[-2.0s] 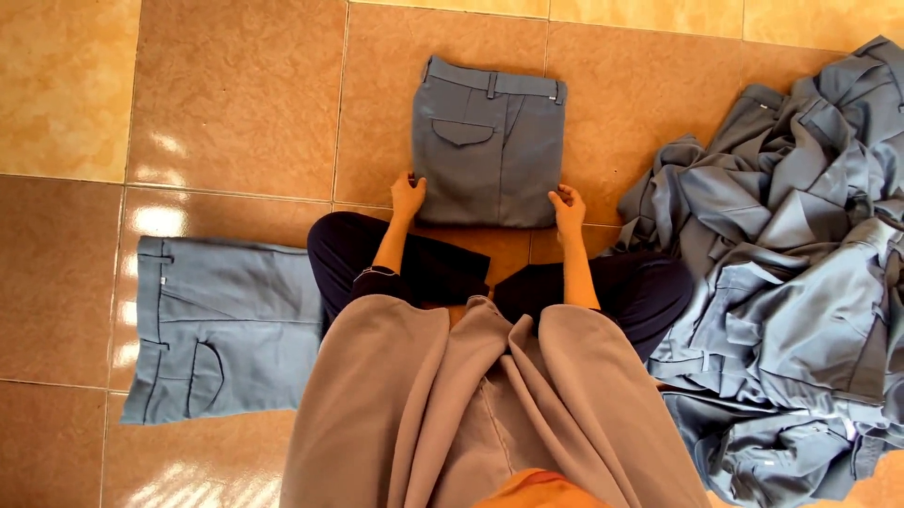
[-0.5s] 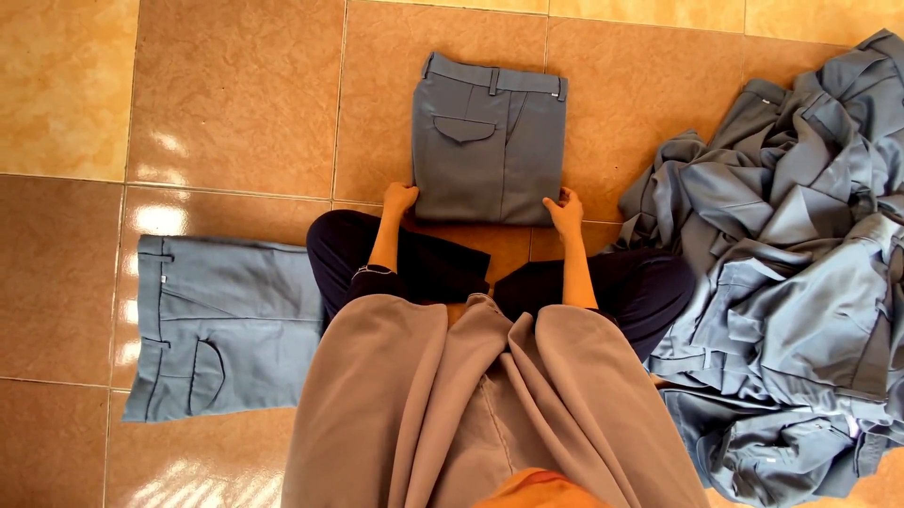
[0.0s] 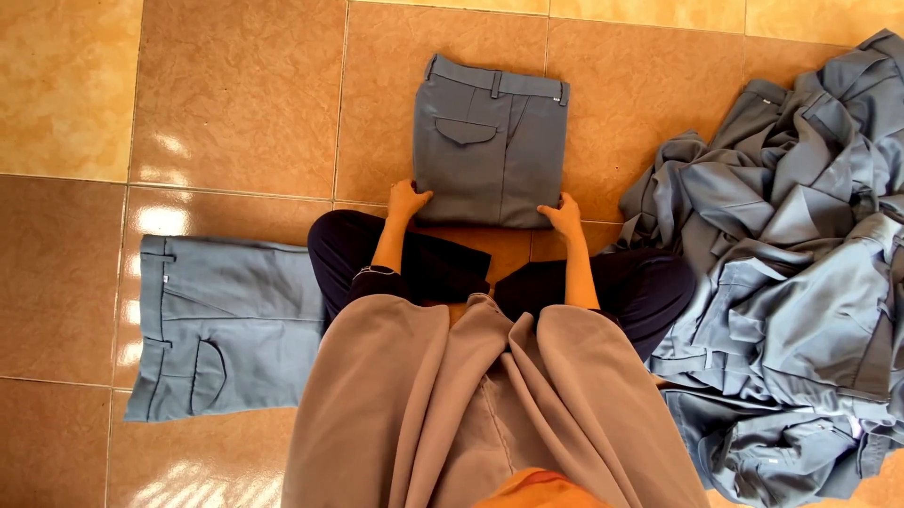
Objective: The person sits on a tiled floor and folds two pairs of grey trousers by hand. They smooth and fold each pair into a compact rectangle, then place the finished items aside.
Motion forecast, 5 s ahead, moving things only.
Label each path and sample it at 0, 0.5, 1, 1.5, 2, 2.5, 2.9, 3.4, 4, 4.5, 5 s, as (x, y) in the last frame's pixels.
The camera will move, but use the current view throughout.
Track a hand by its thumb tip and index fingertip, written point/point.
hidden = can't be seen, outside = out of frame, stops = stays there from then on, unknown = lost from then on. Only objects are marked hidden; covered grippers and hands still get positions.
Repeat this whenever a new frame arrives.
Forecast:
grey trousers: (490, 145) (493, 163) (498, 170) (496, 155) (374, 155) (224, 273) (263, 308) (261, 300) (259, 307) (248, 313) (249, 296)
left hand: (432, 192)/(414, 186) (441, 162)/(423, 174) (450, 148)/(449, 157) (427, 139)/(423, 147) (233, 228)/(260, 220) (127, 432)/(162, 412) (237, 396)/(234, 406) (216, 386)/(222, 382) (219, 388)/(231, 386) (202, 404)/(164, 439) (238, 357)/(202, 366)
right hand: (532, 206)/(550, 194) (537, 175)/(548, 179) (543, 171)/(545, 175) (544, 153)/(547, 146) (397, 160)/(407, 138) (176, 279)/(184, 243) (258, 291)/(270, 261) (266, 269)/(273, 265) (249, 280)/(259, 263) (230, 299)/(209, 272) (232, 330)/(212, 302)

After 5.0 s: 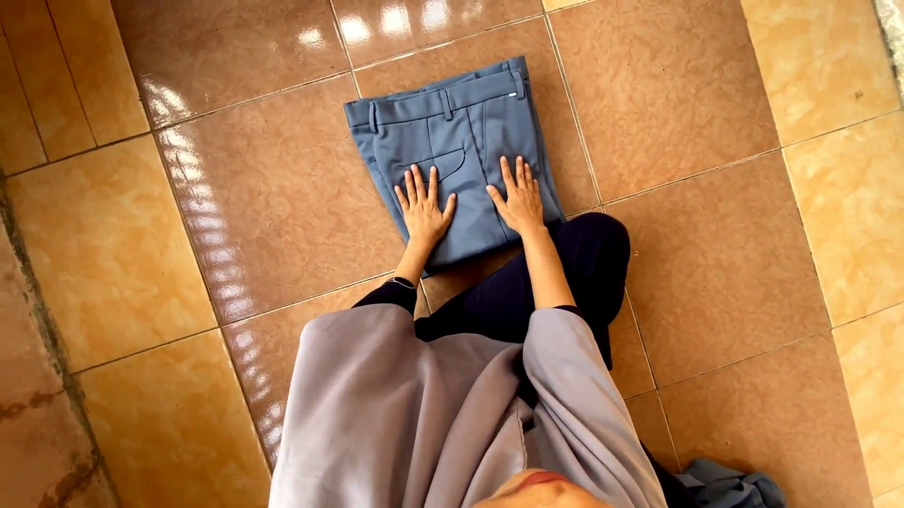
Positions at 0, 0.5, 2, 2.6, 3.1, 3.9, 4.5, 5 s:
left hand: (454, 195)/(433, 166) (454, 195)/(432, 166) (735, 304)/(750, 263) (800, 505)/(836, 478) outside outside outside outside
right hand: (487, 186)/(502, 156) (486, 187)/(502, 156) (773, 353)/(822, 358) outside outside outside outside outside

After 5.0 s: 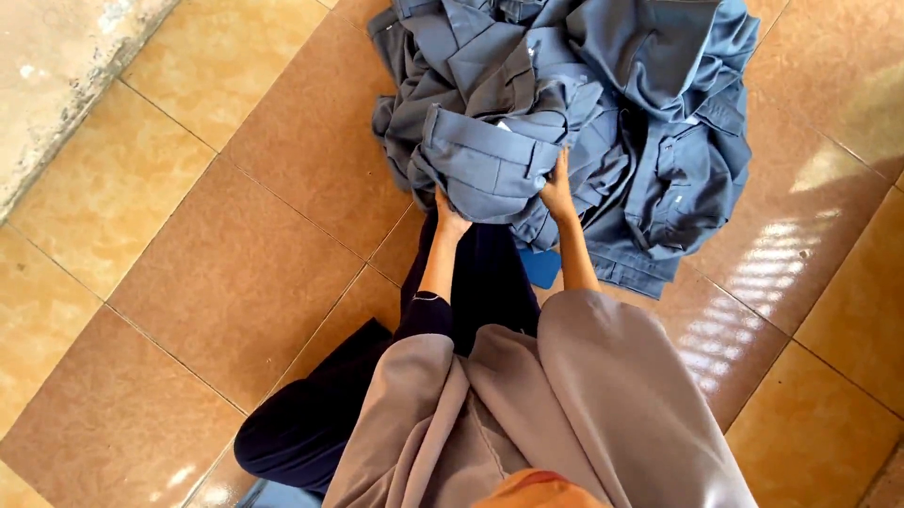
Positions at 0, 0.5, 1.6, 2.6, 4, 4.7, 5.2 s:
grey trousers: (494, 141) (522, 141) (253, 216) (278, 249) (287, 259) (292, 261) (274, 275)
left hand: (435, 173)/(461, 160) (474, 170)/(486, 163) (238, 310)/(218, 310) (271, 345)/(275, 344) (264, 334)/(275, 335) (257, 328)/(259, 333) (208, 340)/(190, 338)
right hand: (526, 176)/(563, 134) (509, 175)/(539, 121) (308, 233)/(272, 196) (331, 217)/(339, 206) (343, 229)/(332, 221) (351, 201)/(346, 200) (331, 205)/(305, 212)

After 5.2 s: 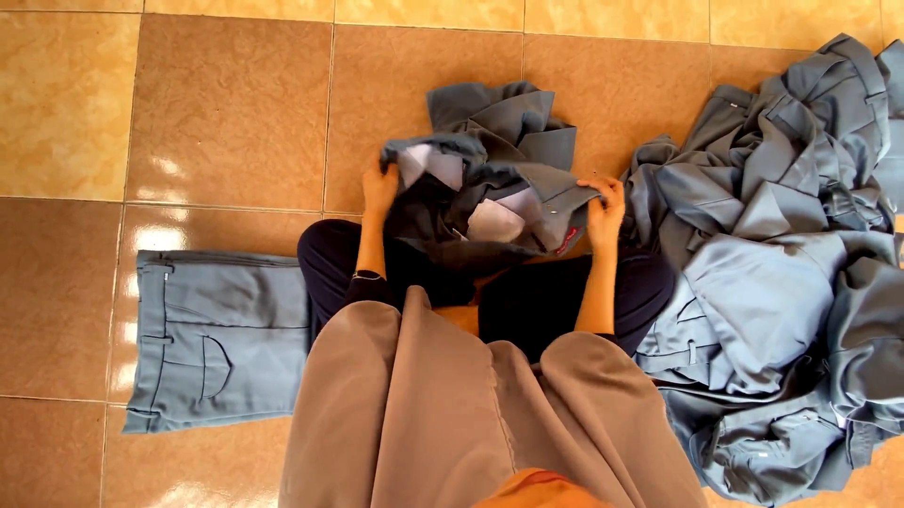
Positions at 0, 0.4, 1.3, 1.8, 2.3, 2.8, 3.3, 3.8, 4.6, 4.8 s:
grey trousers: (490, 183) (472, 185) (456, 169) (459, 161) (494, 49) (463, 135) (464, 131) (465, 132) (398, 120) (386, 132)
left hand: (392, 162)/(382, 146) (404, 124)/(416, 100) (403, 119)/(434, 99) (356, 121)/(379, 98) (259, 55)/(246, 57) (373, 183)/(360, 163) (491, 227)/(496, 197) (414, 160)/(412, 160) (301, 63)/(284, 54) (226, 54)/(224, 55)
right hand: (594, 197)/(579, 182) (547, 191)/(515, 159) (489, 163)/(494, 126) (505, 179)/(506, 174) (693, 73)/(692, 52) (532, 204)/(533, 198) (527, 200)/(529, 195) (522, 195)/(531, 193) (511, 204)/(507, 200) (582, 173)/(573, 161)

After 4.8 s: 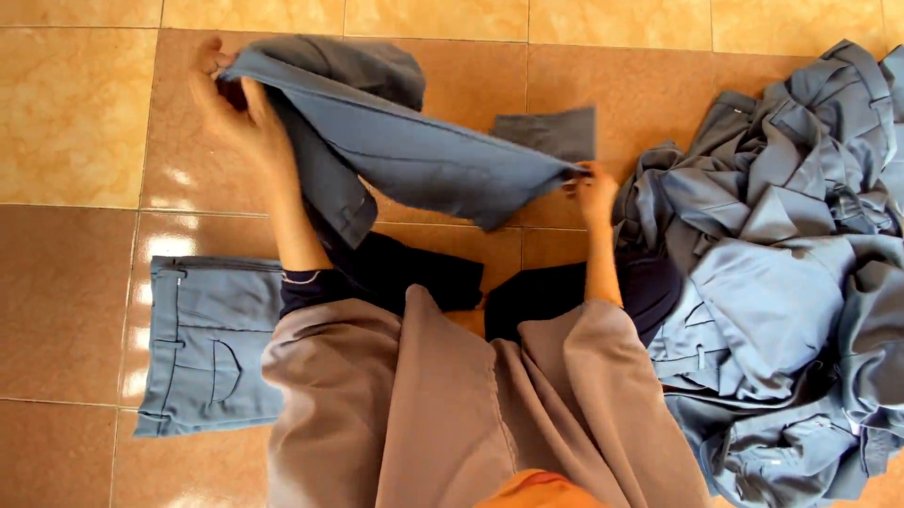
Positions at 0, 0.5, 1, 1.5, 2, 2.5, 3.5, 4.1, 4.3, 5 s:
grey trousers: (388, 138) (415, 66) (440, 151) (435, 150) (403, 143) (379, 146) (379, 151) stops
left hand: (234, 63)/(232, 64) (273, 43)/(254, 55) (346, 201)/(332, 207) (452, 221)/(430, 177) (380, 194)/(362, 169) (383, 212)/(352, 171) (411, 216)/(398, 179) (409, 192)/(377, 176) (426, 202)/(404, 186) (445, 197)/(443, 193)
right hand: (582, 178)/(574, 167) (730, 85)/(735, 63) (592, 212)/(589, 206) (581, 206)/(583, 193) (555, 210)/(554, 185) (570, 211)/(585, 191) (580, 205)/(600, 193) (607, 179)/(604, 176) (648, 171)/(644, 160) (496, 223)/(501, 203)

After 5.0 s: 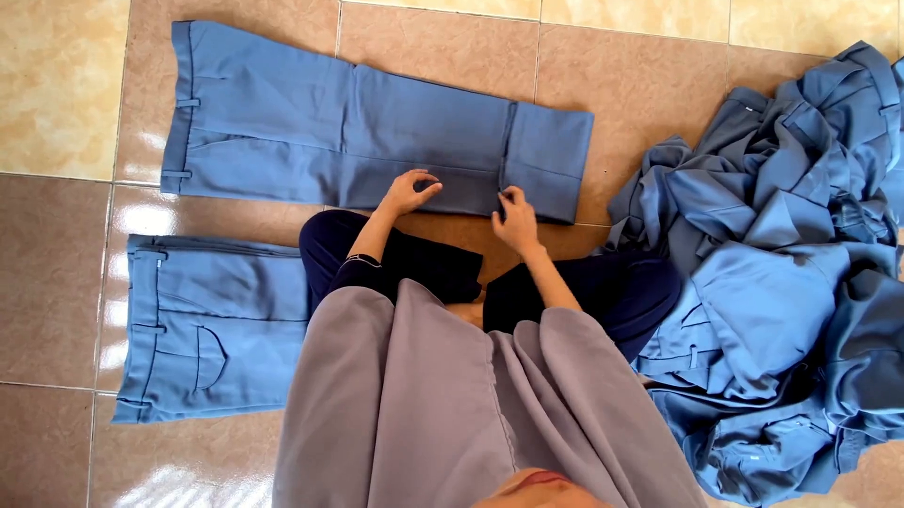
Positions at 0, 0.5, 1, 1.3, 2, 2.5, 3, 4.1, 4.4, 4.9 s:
grey trousers: (379, 135) (358, 134) (340, 132) (341, 133) (389, 124) (501, 148) (481, 146) (461, 143) (455, 143) (447, 141)
left hand: (442, 185)/(439, 180) (432, 177)/(439, 171) (361, 162)/(365, 148) (378, 176)/(358, 160) (413, 178)/(397, 149) (409, 172)/(374, 148) (392, 173)/(345, 161) (426, 171)/(421, 171) (403, 166)/(392, 156) (433, 196)/(424, 205)
right hand: (493, 214)/(499, 193) (428, 214)/(428, 191) (512, 211)/(518, 188) (495, 210)/(497, 195) (547, 188)/(550, 178) (651, 160)/(663, 158) (539, 206)/(536, 200) (413, 200)/(409, 194) (427, 207)/(424, 191) (508, 193)/(513, 178)

